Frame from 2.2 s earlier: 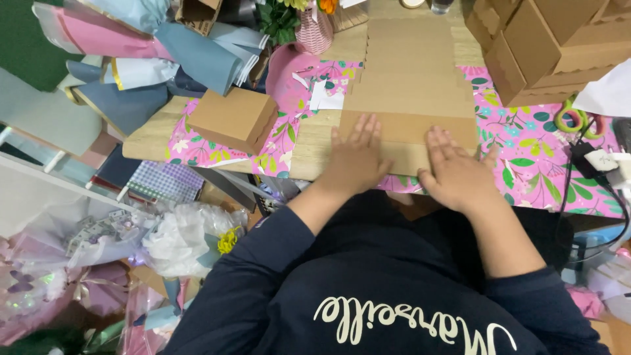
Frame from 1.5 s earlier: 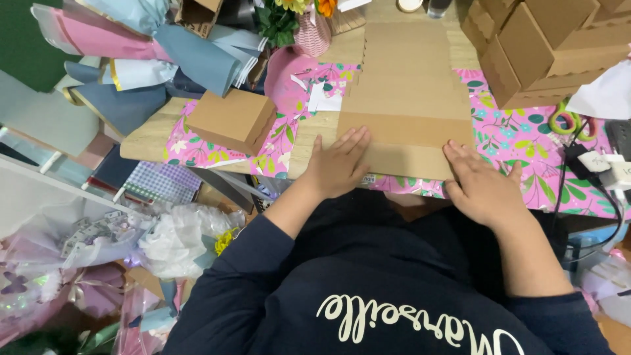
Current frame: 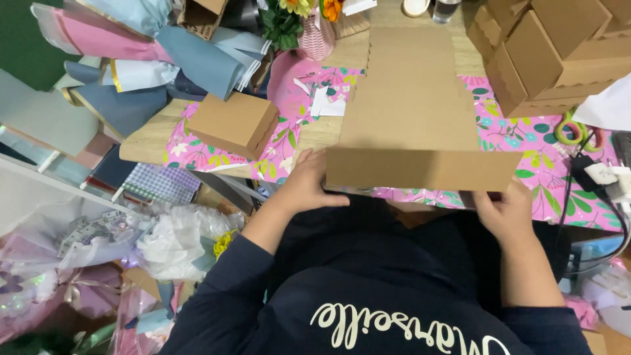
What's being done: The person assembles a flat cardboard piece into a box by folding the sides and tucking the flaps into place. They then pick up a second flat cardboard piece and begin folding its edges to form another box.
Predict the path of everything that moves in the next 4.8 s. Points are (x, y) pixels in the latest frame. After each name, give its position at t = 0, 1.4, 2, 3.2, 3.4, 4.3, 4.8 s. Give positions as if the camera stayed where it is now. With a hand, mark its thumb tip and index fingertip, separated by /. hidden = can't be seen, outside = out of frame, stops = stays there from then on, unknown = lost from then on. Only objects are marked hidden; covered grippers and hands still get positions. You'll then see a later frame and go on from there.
flat brown cardboard box blank: (414, 166) (403, 132) stops
left hand: (350, 202)/(349, 154) (387, 166)/(385, 129) (391, 186)/(392, 147) (381, 192)/(378, 153) (370, 192)/(362, 154) (402, 209)/(398, 162) (399, 208)/(396, 167)
right hand: (477, 181)/(482, 193) (383, 186)/(394, 142) (380, 206)/(393, 158) (419, 214)/(445, 158) (426, 220)/(458, 158) (396, 213)/(404, 164) (389, 225)/(404, 170)

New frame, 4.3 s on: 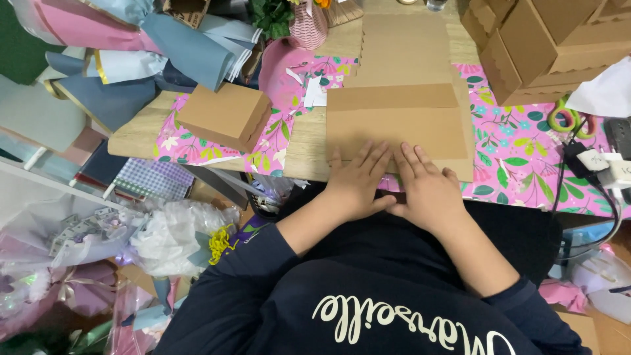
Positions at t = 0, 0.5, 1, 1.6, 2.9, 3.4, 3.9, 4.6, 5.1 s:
flat brown cardboard box blank: (395, 122) (396, 123) (394, 122) (395, 121) (396, 120) (394, 128) (395, 107) (425, 100) (446, 120)
left hand: (395, 199)/(390, 153) (392, 198)/(389, 158) (393, 195)/(390, 157) (382, 176)/(380, 163) (334, 172)/(345, 159) (329, 153)/(325, 133) (310, 124)/(310, 116) (315, 126)/(315, 105) (323, 146)/(300, 94)
right hand: (389, 203)/(396, 155) (382, 215)/(397, 160) (389, 198)/(395, 159) (410, 179)/(402, 164) (473, 180)/(462, 157) (455, 164)/(467, 155) (453, 170)/(483, 139) (471, 150)/(499, 124) (500, 140)/(510, 164)

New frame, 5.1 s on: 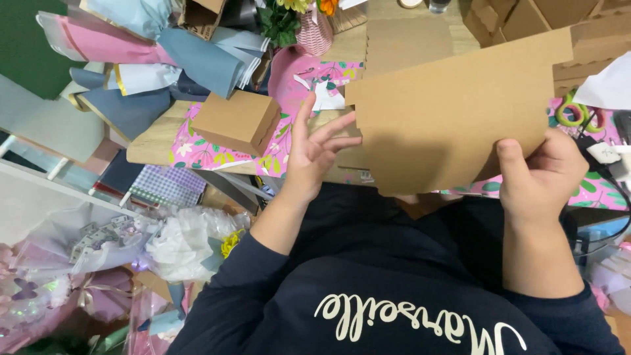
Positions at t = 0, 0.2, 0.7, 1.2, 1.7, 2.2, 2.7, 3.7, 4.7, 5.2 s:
flat brown cardboard box blank: (454, 118) (454, 119) (415, 147) (410, 181) (419, 163) (415, 144) (414, 149) (434, 163) (350, 96) (383, 101)
left hand: (334, 148)/(310, 99) (352, 164)/(331, 114) (368, 188)/(361, 134) (363, 194)/(369, 162) (375, 195)/(373, 151) (371, 169)/(366, 146) (377, 167)/(379, 152) (413, 178)/(410, 172) (284, 98)/(284, 95) (341, 159)/(338, 160)
right hand: (508, 136)/(520, 160) (500, 147)/(511, 150) (465, 170)/(517, 132) (460, 183)/(488, 130) (448, 189)/(470, 138) (448, 174)/(464, 139) (446, 175)/(462, 145) (429, 181)/(425, 176) (447, 201)/(445, 177) (420, 170)/(438, 127)

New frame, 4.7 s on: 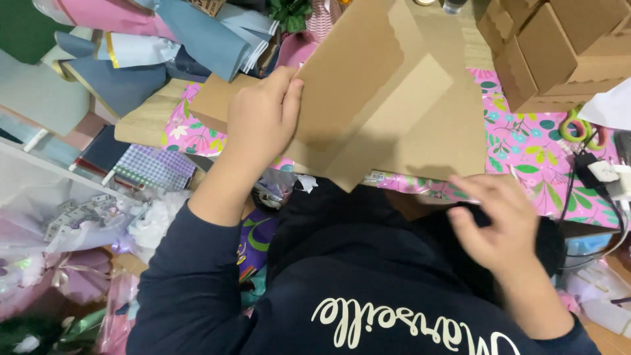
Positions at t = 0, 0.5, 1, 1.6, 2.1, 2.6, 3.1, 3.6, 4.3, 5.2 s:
flat brown cardboard box blank: (365, 89) (395, 97) (411, 129) (417, 87) (416, 104) (417, 96) (417, 93) (417, 91) (416, 91) (420, 93)
left hand: (295, 84)/(294, 81) (346, 153)/(342, 154) (357, 147)/(358, 170) (362, 132)/(334, 91) (372, 169)/(372, 172) (377, 166)/(375, 162) (383, 149)/(382, 135) (393, 170)/(397, 149) (368, 177)/(375, 148) (395, 182)/(396, 143)
right hand: (454, 205)/(454, 181) (426, 171)/(449, 128) (446, 150)/(446, 131) (479, 119)/(448, 125) (432, 182)/(429, 180) (432, 176)/(429, 167) (430, 162)/(427, 145) (389, 200)/(399, 157) (447, 203)/(450, 159) (404, 210)/(403, 185)

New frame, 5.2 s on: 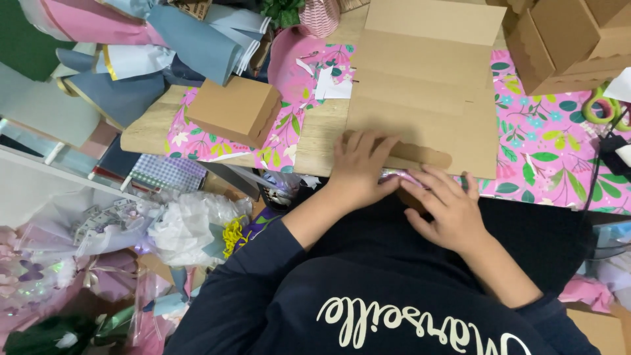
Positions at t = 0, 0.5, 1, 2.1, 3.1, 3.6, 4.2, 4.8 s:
flat brown cardboard box blank: (419, 84) (416, 72) (409, 109) (402, 102) stops
left hand: (397, 179)/(395, 139) (371, 126)/(373, 121) (294, 148)/(302, 154) (342, 167)/(350, 160) (393, 170)/(396, 153) (393, 171)/(397, 153) (396, 178)/(400, 151) (441, 184)/(447, 148)
right hand: (407, 208)/(404, 183) (433, 189)/(442, 164) (464, 183)/(474, 167) (446, 177)/(449, 169) (460, 145)/(478, 112) (452, 127)/(473, 101) (434, 169)/(447, 134) (442, 181)/(454, 138)

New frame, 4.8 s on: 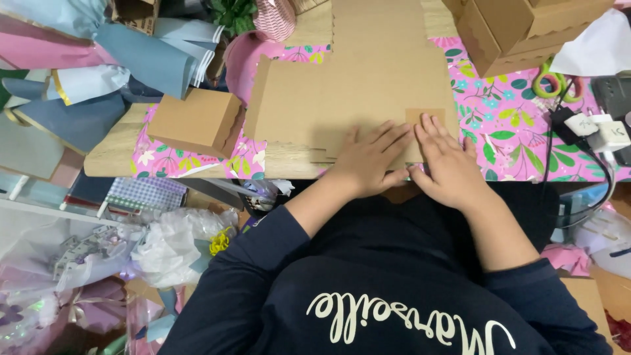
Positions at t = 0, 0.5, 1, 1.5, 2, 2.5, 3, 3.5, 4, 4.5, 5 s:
left hand: (409, 171)/(411, 136) (415, 181)/(413, 138) (414, 179)/(411, 137) (413, 178)/(412, 137) (420, 196)/(417, 139) (420, 201)/(415, 139) (415, 194)/(416, 137) (412, 182)/(415, 139) (373, 172)/(373, 133) (361, 154)/(361, 136) (364, 117)/(343, 74)
right hand: (411, 169)/(417, 126) (415, 166)/(420, 138) (446, 161)/(435, 141) (448, 158)/(446, 140) (421, 169)/(427, 141) (420, 166)/(422, 140) (422, 170)/(423, 139) (425, 172)/(426, 139) (424, 174)/(427, 141) (404, 167)/(426, 137) (403, 129)/(427, 132)

